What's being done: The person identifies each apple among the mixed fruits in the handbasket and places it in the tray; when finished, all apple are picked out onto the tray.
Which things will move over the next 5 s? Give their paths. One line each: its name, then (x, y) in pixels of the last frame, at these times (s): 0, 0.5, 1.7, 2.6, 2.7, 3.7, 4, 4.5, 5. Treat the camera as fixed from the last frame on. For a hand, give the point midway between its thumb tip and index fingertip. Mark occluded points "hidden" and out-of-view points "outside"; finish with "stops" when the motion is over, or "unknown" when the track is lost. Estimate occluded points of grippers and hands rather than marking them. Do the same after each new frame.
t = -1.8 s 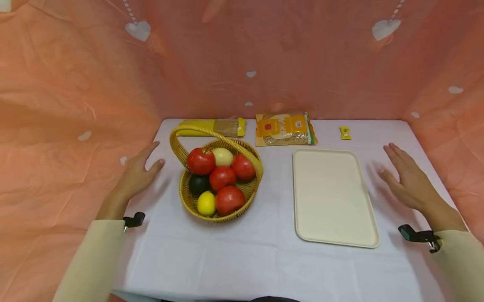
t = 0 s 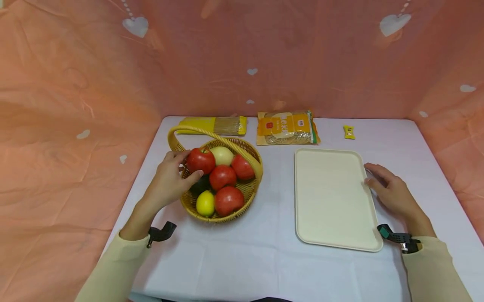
red apple: (200, 161) (201, 161) (200, 164) (217, 185) (224, 188) (323, 200) (335, 187) (351, 170) (354, 173)
left hand: (193, 162) (195, 160) (195, 163) (210, 185) (217, 189) (315, 198) (329, 186) (348, 167) (353, 169)

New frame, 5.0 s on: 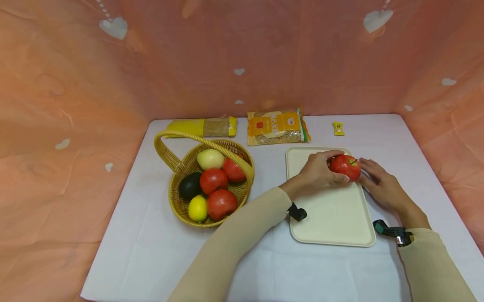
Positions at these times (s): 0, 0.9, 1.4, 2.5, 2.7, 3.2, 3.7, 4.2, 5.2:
left hand: (344, 165) (346, 164) (328, 206) (197, 187) (204, 181) (214, 183) (211, 182) (212, 183) (203, 177)

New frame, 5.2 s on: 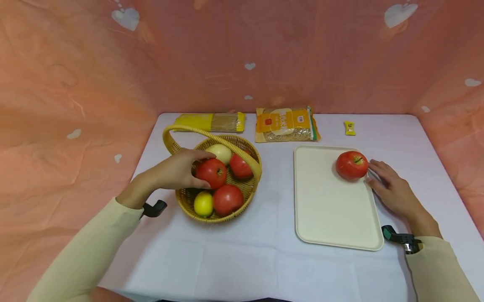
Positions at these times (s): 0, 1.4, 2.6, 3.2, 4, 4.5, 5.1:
red apple: (212, 174) (307, 217) (326, 174) (317, 169) (323, 163) stops
left hand: (210, 172) (301, 214) (321, 171) (312, 166) (320, 161) (319, 156) (304, 218)

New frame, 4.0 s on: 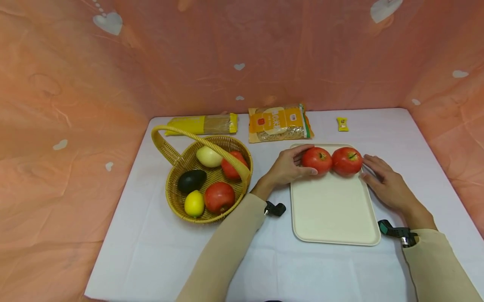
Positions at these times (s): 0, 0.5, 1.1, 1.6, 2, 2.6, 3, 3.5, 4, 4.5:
red apple: (219, 197) (219, 197) (219, 197) (219, 197) (219, 197) (218, 200) (216, 194) (236, 211) (295, 208) (337, 201)
left hand: (314, 159) (312, 154) (299, 217) (220, 204) (217, 196) (218, 199) (214, 193) (233, 209) (293, 210) (335, 201)

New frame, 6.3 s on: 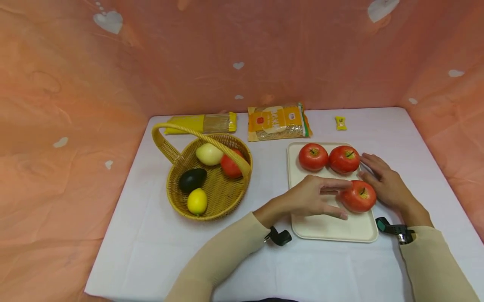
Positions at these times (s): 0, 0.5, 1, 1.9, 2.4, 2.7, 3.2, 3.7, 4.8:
red apple: (232, 164) (232, 164) (232, 164) (232, 164) (236, 159) (232, 162) (223, 168) (217, 201) (317, 205)
left hand: (347, 202) (298, 241) (221, 206) (236, 165) (237, 166) (235, 167) (225, 170) (216, 202) (315, 205)

